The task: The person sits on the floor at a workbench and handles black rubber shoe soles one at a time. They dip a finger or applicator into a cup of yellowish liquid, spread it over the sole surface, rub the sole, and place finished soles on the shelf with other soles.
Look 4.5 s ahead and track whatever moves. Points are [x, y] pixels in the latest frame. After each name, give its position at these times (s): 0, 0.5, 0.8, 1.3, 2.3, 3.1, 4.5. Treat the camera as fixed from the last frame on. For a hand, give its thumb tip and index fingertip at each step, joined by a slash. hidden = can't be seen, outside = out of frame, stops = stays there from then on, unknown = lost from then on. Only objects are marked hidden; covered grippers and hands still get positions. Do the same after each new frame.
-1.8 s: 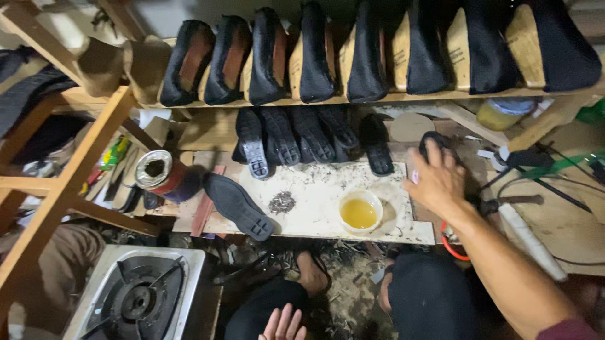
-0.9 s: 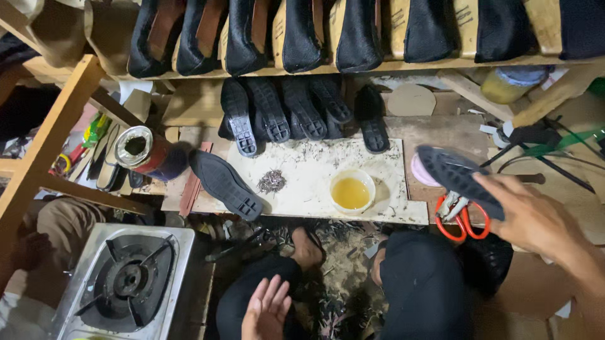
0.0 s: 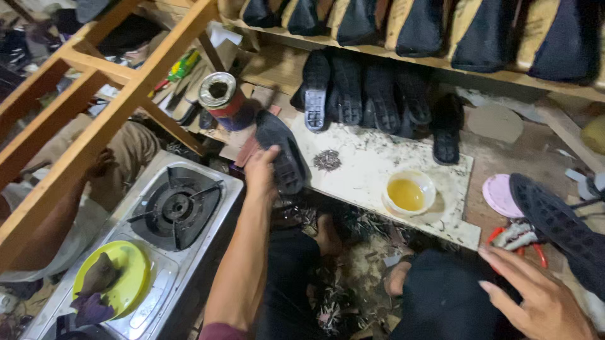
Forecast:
black rubber shoe sole: [283, 153] [304, 266] [305, 277] [347, 276] [360, 253] [361, 266] [386, 298]
left hand: [279, 137]/[281, 138] [301, 253]/[310, 247] [302, 265]/[312, 253] [342, 264]/[356, 242] [356, 272]/[360, 247] [356, 284]/[362, 251] [350, 286]/[372, 270]
right hand: [483, 287]/[483, 248] [380, 221]/[389, 184] [404, 222]/[420, 204] [385, 274]/[364, 260] [387, 269]/[383, 241] [387, 270]/[369, 259] [398, 257]/[388, 220]

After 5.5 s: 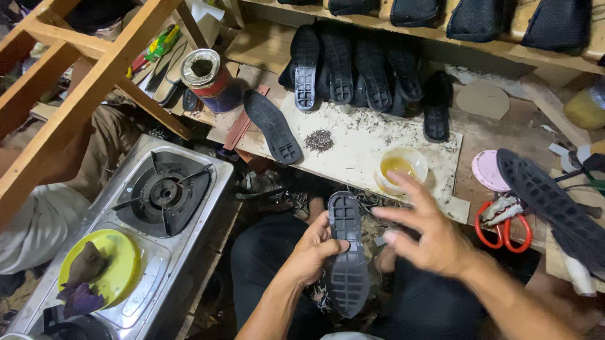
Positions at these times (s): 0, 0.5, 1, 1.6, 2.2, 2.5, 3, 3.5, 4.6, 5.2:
black rubber shoe sole: [347, 253] [354, 258] [352, 236] [352, 253] [335, 223] [337, 219] [346, 224] [334, 278] [334, 259] [334, 257]
left hand: [346, 245]/[348, 216] [353, 259]/[359, 226] [353, 255]/[353, 222] [344, 264]/[356, 227] [340, 251]/[336, 205] [344, 240]/[336, 200] [346, 273]/[348, 232] [312, 243]/[353, 236] [284, 232]/[344, 210] [283, 227]/[344, 209]
right hand: [395, 240]/[380, 217] [390, 229]/[368, 215] [379, 257]/[372, 234] [389, 246]/[365, 229] [383, 259]/[360, 255] [378, 254]/[364, 244] [379, 245]/[384, 194] [372, 246]/[349, 209] [357, 271]/[343, 248] [349, 266]/[340, 238]

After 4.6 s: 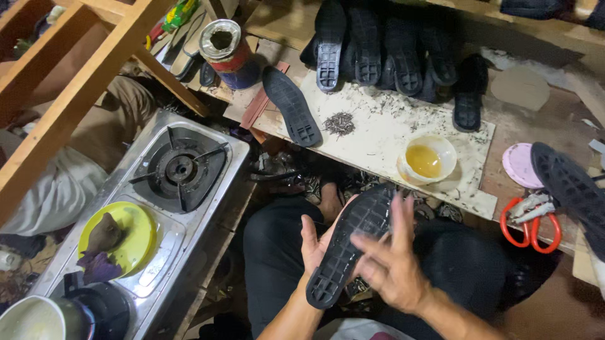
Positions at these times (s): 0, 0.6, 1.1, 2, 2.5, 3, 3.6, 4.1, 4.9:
black rubber shoe sole: [349, 246] [348, 243] [343, 216] [329, 227] [398, 175] [513, 88] [507, 78] [502, 99] [502, 99]
black rubber shoe sole: [291, 107] [291, 107] [291, 107] [291, 107] [291, 107] [291, 107] [291, 107] [288, 104] [303, 225]
left hand: [298, 216]/[361, 197] [297, 210]/[361, 196] [292, 188]/[349, 165] [278, 209]/[313, 179] [276, 210]/[297, 175] [271, 217]/[295, 193] [276, 223]/[301, 203] [290, 223]/[311, 206] [295, 216]/[312, 215]
right hand: [371, 259]/[357, 235] [364, 254]/[356, 225] [341, 300]/[327, 263] [348, 278]/[346, 241] [427, 221]/[421, 179] [479, 108]/[519, 64] [468, 102]/[483, 67] [299, 146]/[295, 121] [408, 182]/[430, 146]

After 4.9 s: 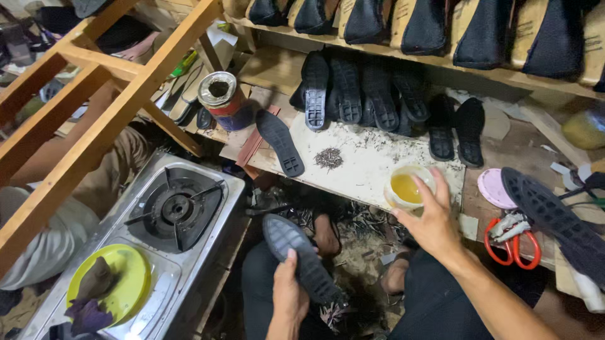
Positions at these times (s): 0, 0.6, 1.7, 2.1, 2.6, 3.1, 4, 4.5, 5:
black rubber shoe sole: [300, 258] [314, 265] [338, 268] [344, 273] [344, 266] [339, 254] [338, 249] [330, 244] [326, 232]
plastic cup of yellowish liquid: [411, 187] [393, 179] stops
left hand: [290, 250]/[307, 247] [318, 262]/[324, 258] [339, 256]/[346, 242] [343, 262]/[353, 243] [341, 255]/[346, 238] [341, 261]/[345, 240] [341, 267]/[344, 237] [336, 262]/[337, 229] [333, 243]/[328, 220]
right hand: [396, 210]/[413, 175] [373, 202]/[381, 179] [403, 208]/[409, 204] [380, 261]/[360, 247] [384, 281]/[366, 273] [375, 269]/[360, 248] [378, 265]/[359, 254] [382, 281]/[363, 278] [387, 269]/[368, 259]

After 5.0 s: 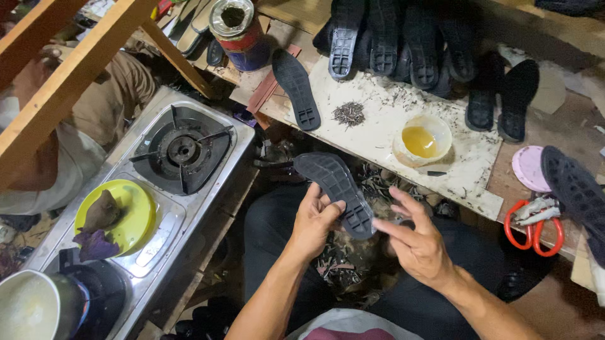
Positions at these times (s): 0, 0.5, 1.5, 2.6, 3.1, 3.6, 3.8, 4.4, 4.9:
black rubber shoe sole: [337, 193] [337, 190] [351, 227] [363, 237] [358, 218] [360, 232] [350, 217] [344, 194] [345, 192]
left hand: [341, 204]/[339, 180] [359, 225]/[350, 194] [352, 233]/[353, 210] [359, 234]/[367, 209] [352, 216]/[355, 196] [361, 240]/[367, 213] [351, 230]/[356, 202] [350, 217]/[345, 183] [364, 229]/[351, 190]
right hand: [392, 235]/[375, 224] [375, 224]/[387, 183] [398, 182]/[406, 148] [399, 216]/[380, 201] [387, 246]/[378, 235] [389, 229]/[372, 204] [388, 241]/[362, 226] [395, 230]/[374, 216] [378, 226]/[379, 192]

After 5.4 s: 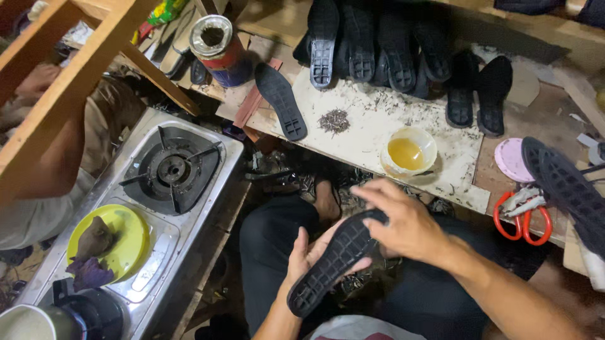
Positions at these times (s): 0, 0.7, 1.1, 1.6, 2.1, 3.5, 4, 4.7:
black rubber shoe sole: [337, 261] [331, 246] [336, 245] [336, 242] [330, 241] [378, 188] [561, 91] [531, 99]
left hand: [298, 228]/[350, 222] [281, 222]/[339, 199] [281, 218]/[344, 199] [278, 216]/[342, 193] [281, 225]/[329, 208] [291, 211]/[322, 174] [274, 228]/[300, 208] [287, 230]/[312, 215]
right hand: [369, 224]/[356, 192] [411, 185]/[410, 193] [348, 278]/[337, 256] [362, 238]/[358, 216] [407, 178]/[417, 166] [396, 231]/[393, 187] [523, 100]/[588, 61] [459, 119]/[455, 91]

